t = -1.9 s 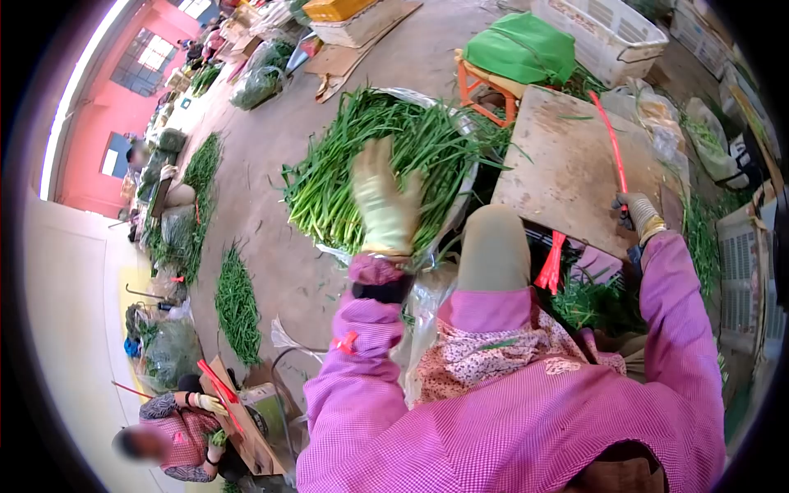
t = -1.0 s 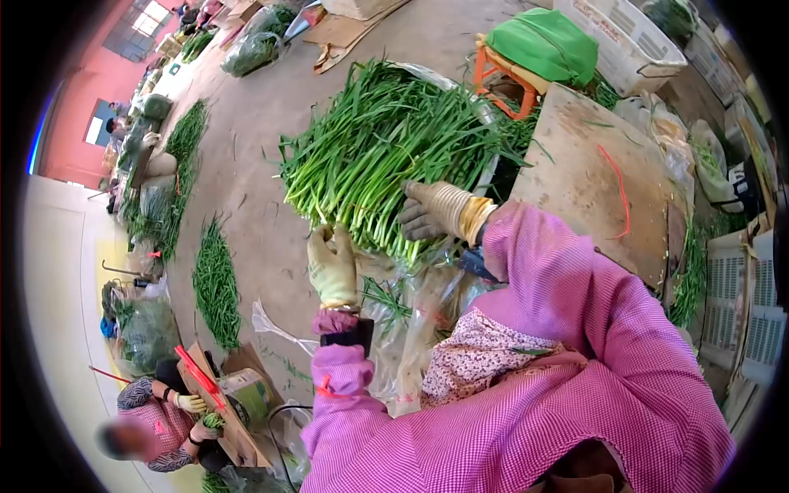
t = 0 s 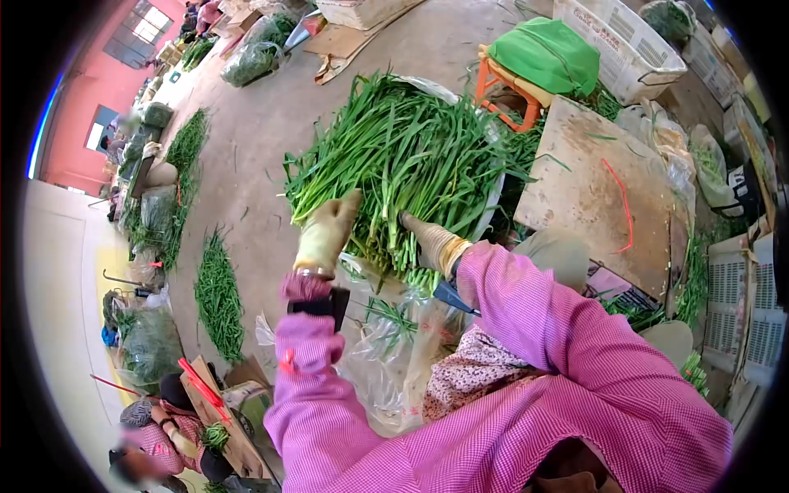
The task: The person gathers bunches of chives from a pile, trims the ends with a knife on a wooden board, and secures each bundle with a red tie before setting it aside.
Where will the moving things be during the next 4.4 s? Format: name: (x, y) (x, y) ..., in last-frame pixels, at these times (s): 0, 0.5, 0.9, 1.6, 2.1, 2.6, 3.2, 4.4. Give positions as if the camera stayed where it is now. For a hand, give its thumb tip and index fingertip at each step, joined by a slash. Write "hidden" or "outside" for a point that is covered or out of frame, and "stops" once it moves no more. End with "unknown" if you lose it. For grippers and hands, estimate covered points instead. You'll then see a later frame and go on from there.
bunch of green chives: (422, 197) (434, 182) (437, 187) (445, 190) (446, 183) (454, 187) (459, 183) (527, 120)
left hand: (355, 189)/(347, 209) (402, 202)/(401, 205) (385, 217)/(379, 224) (385, 217)/(380, 209) (403, 244)/(407, 242) (449, 261)/(433, 243) (433, 251)/(429, 246) (402, 231)/(387, 208)
right hand: (402, 209)/(402, 225) (408, 197)/(398, 220) (415, 211)/(414, 220) (423, 215)/(427, 222) (443, 208)/(444, 216) (432, 233)/(441, 240) (436, 228)/(434, 237) (571, 228)/(520, 244)

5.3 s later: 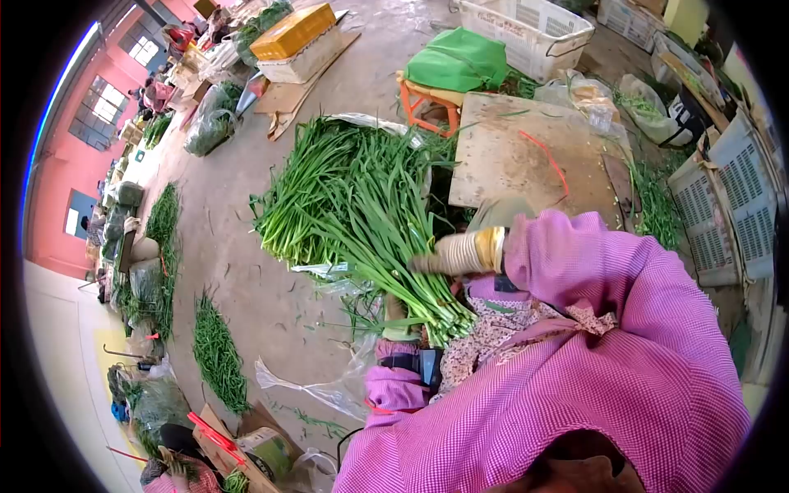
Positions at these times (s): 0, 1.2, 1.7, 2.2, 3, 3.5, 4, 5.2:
bunch of green chives: (392, 246) (622, 60) (630, 103) (629, 103) (668, 71) (616, 205) (612, 216) (541, 244)
left hand: (393, 272)/(416, 262) (640, 146)/(631, 127) (627, 147)/(624, 124) (617, 148)/(619, 139) (649, 159)/(644, 128) (605, 201)/(618, 207) (611, 203)/(628, 210) (528, 304)/(518, 286)
right hand: (404, 262)/(430, 273) (625, 141)/(624, 106) (628, 131)/(620, 116) (621, 124)/(618, 117) (650, 98)/(650, 81) (647, 173)/(618, 153) (642, 235)/(640, 215) (591, 204)/(587, 193)

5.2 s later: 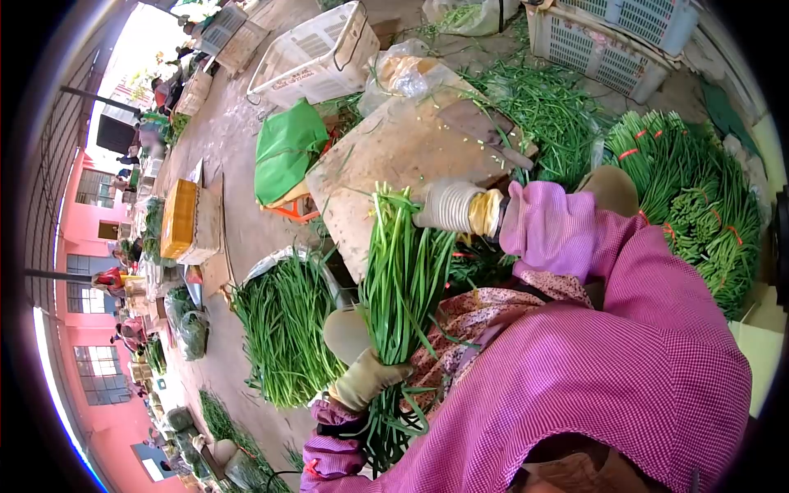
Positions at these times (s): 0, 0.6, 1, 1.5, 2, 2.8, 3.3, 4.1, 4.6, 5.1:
bunch of green chives: (398, 302) (395, 300) (385, 316) (389, 331) (389, 338) (374, 336) (383, 346) (346, 318) (351, 314) (354, 304)
left hand: (415, 365)/(409, 346) (396, 371)/(377, 340) (358, 376)/(333, 347) (358, 385)/(330, 360) (357, 383)/(329, 366) (315, 383)/(313, 368) (317, 377)/(319, 363) (280, 368)/(273, 348) (295, 364)/(280, 342) (316, 359)/(277, 336)
right hand: (418, 218)/(416, 203) (425, 228)/(419, 220) (444, 217)/(436, 195) (467, 242)/(463, 238) (391, 278)/(384, 275) (427, 218)/(432, 233) (401, 202)/(402, 192) (402, 272)/(413, 258) (410, 246)/(409, 231) (449, 239)/(420, 247)

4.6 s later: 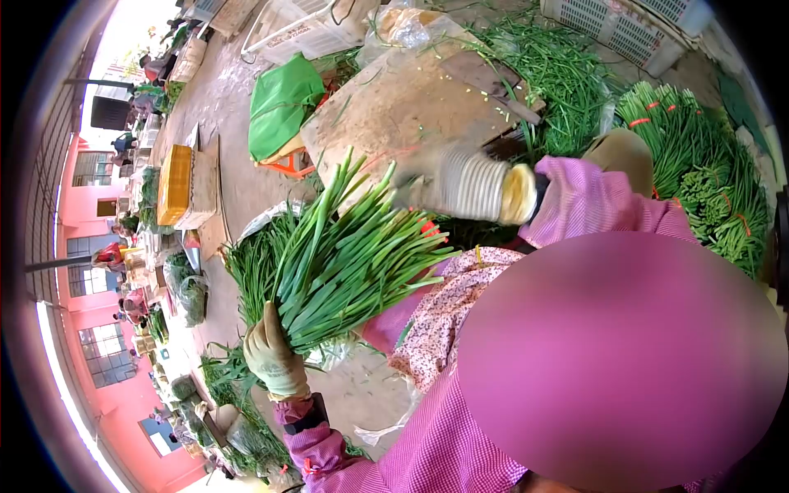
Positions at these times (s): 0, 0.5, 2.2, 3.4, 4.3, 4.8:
bunch of green chives: (341, 269) (344, 257) (352, 251) (371, 260) (377, 267) (370, 263)
left hand: (282, 324)/(266, 300) (304, 318)/(262, 294) (320, 315)/(288, 284) (317, 313)/(301, 283) (325, 316)/(299, 287) (329, 318)/(293, 288)
right hand: (404, 193)/(403, 178) (447, 185)/(414, 194) (556, 156)/(539, 163) (441, 190)/(429, 180) (483, 162)/(490, 160) (415, 180)/(411, 171)

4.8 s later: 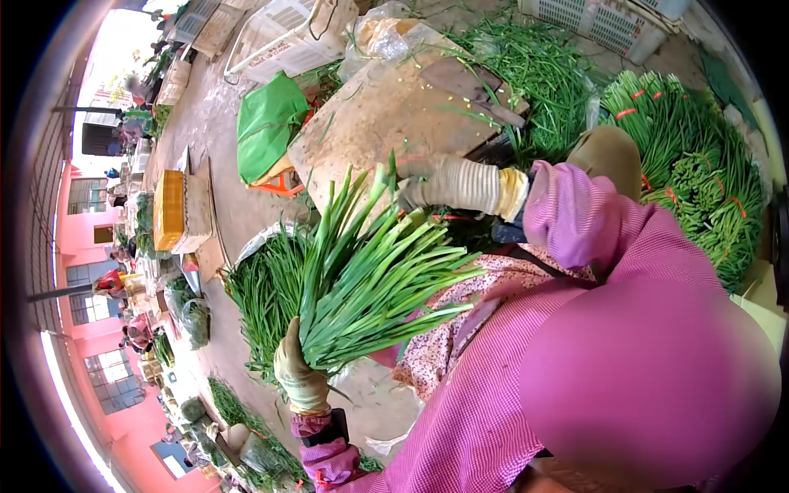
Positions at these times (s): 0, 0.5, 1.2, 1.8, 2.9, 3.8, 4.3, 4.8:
bunch of green chives: (364, 283) (370, 284) (371, 280) (380, 281) (387, 281) (384, 287) (378, 286) (388, 284)
left hand: (328, 340)/(291, 314) (340, 344)/(308, 317) (341, 347)/(314, 318) (372, 352)/(367, 337) (383, 366)/(386, 344) (386, 370)/(386, 343) (383, 373)/(380, 350) (390, 373)/(387, 345)
right hand: (399, 202)/(396, 191) (442, 104)/(439, 90) (429, 169)/(426, 162) (423, 120)/(422, 118) (407, 204)/(407, 199) (395, 194)/(415, 193) (417, 88)/(431, 98) (434, 192)/(426, 189)

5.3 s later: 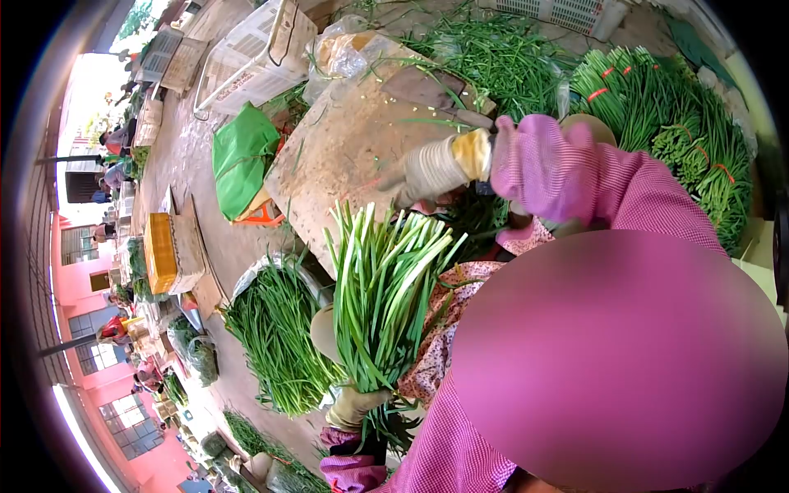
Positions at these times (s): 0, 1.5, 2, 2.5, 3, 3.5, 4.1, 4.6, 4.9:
bunch of green chives: (380, 306) (380, 311) (374, 312) (365, 311) (361, 312) (345, 305) (335, 307) (324, 291) (335, 310)
left hand: (391, 395)/(383, 364) (390, 390)/(392, 365) (389, 390)/(391, 374) (386, 390)/(388, 374) (376, 388)/(383, 372) (350, 388)/(368, 373) (347, 391)/(362, 374) (355, 394)/(359, 381) (368, 404)/(358, 379)
right hand: (401, 187)/(390, 182) (407, 244)/(411, 238) (416, 167)/(417, 162) (386, 191)/(382, 180) (386, 222)/(387, 222) (401, 187)/(419, 200) (379, 203)/(386, 217) (390, 229)/(390, 246) (344, 251)/(322, 272)

